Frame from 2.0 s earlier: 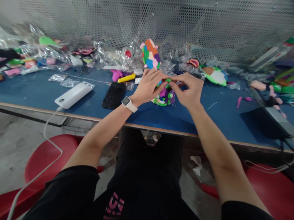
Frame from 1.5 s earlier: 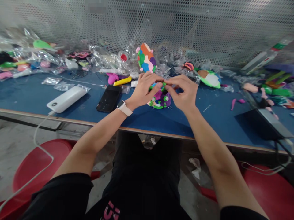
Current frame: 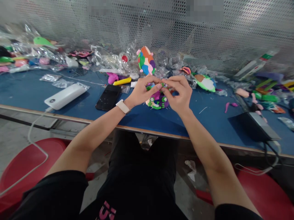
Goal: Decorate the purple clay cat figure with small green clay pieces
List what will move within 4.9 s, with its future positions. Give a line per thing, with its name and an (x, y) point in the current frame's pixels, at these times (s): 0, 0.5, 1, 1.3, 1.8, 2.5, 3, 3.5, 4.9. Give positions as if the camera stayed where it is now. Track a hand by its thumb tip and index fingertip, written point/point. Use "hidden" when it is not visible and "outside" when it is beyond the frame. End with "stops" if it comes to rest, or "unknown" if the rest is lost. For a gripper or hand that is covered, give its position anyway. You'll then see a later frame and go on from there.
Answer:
left hand: (162, 84)/(161, 86) (161, 84)/(161, 86) (162, 86)/(162, 83) (162, 86)/(163, 81) (163, 85)/(162, 83) (165, 85)/(164, 82) (165, 85)/(163, 86) (164, 84)/(162, 90) (163, 88)/(166, 79)

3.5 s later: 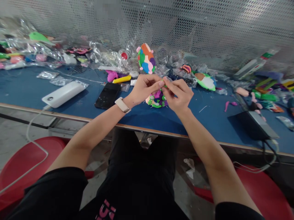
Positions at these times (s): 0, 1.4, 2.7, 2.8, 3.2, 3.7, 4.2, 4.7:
small green clay piece: hidden (165, 81) (161, 79) (161, 78) (160, 77) (160, 78) (162, 84) (163, 84)
left hand: (165, 82)/(162, 88) (164, 86)/(166, 77) (162, 84)/(163, 77) (162, 83)/(162, 75) (161, 81)/(162, 75) (162, 82)/(162, 75) (164, 85)/(166, 80) (164, 85)/(165, 82)
right hand: (163, 87)/(160, 79) (164, 85)/(165, 78) (164, 85)/(164, 79) (163, 86)/(162, 78) (162, 88)/(162, 75) (162, 88)/(162, 77) (164, 83)/(165, 75) (165, 82)/(165, 75)

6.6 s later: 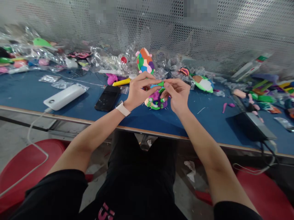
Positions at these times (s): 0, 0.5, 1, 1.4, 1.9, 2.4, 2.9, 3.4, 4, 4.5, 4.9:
left hand: (162, 88)/(162, 82) (161, 87)/(162, 82) (159, 83)/(159, 79) (160, 86)/(160, 80) (162, 88)/(160, 83) (162, 87)/(160, 84) (162, 87)/(160, 83) (163, 88)/(160, 84) (162, 87)/(161, 86) (163, 89)/(161, 89) (163, 88)/(161, 92)
right hand: (164, 83)/(163, 83) (163, 84)/(162, 83) (160, 89)/(159, 80) (162, 86)/(160, 84) (164, 84)/(164, 80) (163, 85)/(162, 82) (162, 85)/(161, 82) (161, 87)/(160, 81) stops

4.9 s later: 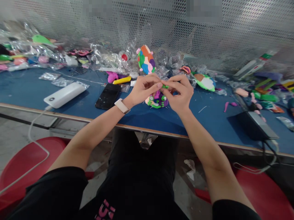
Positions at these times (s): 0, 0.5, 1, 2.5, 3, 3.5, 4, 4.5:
small green clay piece: (165, 87) (163, 81) (163, 81) (157, 107) stops
left hand: (164, 86)/(162, 90) (163, 84)/(163, 87) (164, 85)/(162, 87) (154, 82)/(151, 89) (153, 82)/(152, 87) (153, 82)/(151, 87) (153, 85)/(155, 83) (153, 93)/(153, 94)
right hand: (161, 87)/(160, 82) (163, 85)/(163, 80) (165, 85)/(163, 79) (159, 109)/(158, 107) (158, 109)/(157, 107) (159, 108)/(157, 106) (159, 107)/(158, 107) (161, 109)/(159, 109)

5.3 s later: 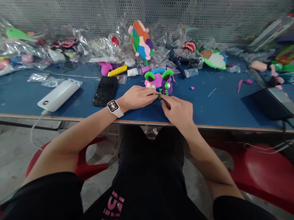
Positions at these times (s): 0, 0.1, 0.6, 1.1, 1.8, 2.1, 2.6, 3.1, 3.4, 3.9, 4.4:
left hand: (155, 99)/(155, 96) (155, 99)/(156, 96) (156, 98)/(159, 95) (157, 100)/(156, 97) (153, 107)/(158, 103) (154, 107)/(161, 100) (154, 106)/(158, 101) (153, 103)/(154, 101) (152, 100)/(156, 96) (152, 102)/(159, 95) (152, 101)/(162, 96)
right hand: (164, 100)/(160, 96) (163, 101)/(160, 96) (166, 104)/(163, 101) (164, 106)/(160, 101) (166, 105)/(162, 101) (165, 105)/(162, 102) (166, 105)/(161, 97) (164, 103)/(160, 95) (164, 104)/(161, 96) (166, 103)/(162, 97) (192, 90)/(189, 87)

